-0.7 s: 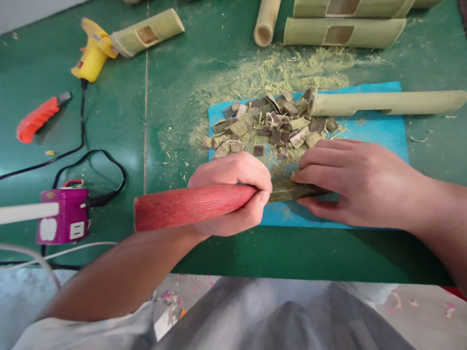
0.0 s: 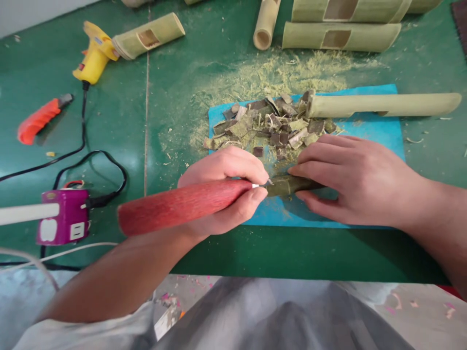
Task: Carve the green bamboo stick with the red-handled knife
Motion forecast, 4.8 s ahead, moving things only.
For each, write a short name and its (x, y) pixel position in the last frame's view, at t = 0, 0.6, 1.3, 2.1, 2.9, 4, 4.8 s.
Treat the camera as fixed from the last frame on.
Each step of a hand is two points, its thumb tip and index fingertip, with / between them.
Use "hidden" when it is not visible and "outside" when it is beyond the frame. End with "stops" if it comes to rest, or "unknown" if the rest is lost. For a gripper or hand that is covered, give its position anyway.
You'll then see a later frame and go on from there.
red-handled carving knife: (193, 203) (212, 205) (220, 210) (223, 205) (202, 191) (227, 197) (225, 181)
left hand: (269, 188)/(265, 190) (279, 202)/(279, 185) (283, 210)/(286, 198) (277, 190)/(281, 200) (280, 201)/(273, 184) (291, 193)/(289, 193) (289, 190)/(284, 182)
right hand: (300, 189)/(296, 183) (297, 183)/(294, 175) (296, 191)/(292, 186) (293, 190)/(290, 184) stops

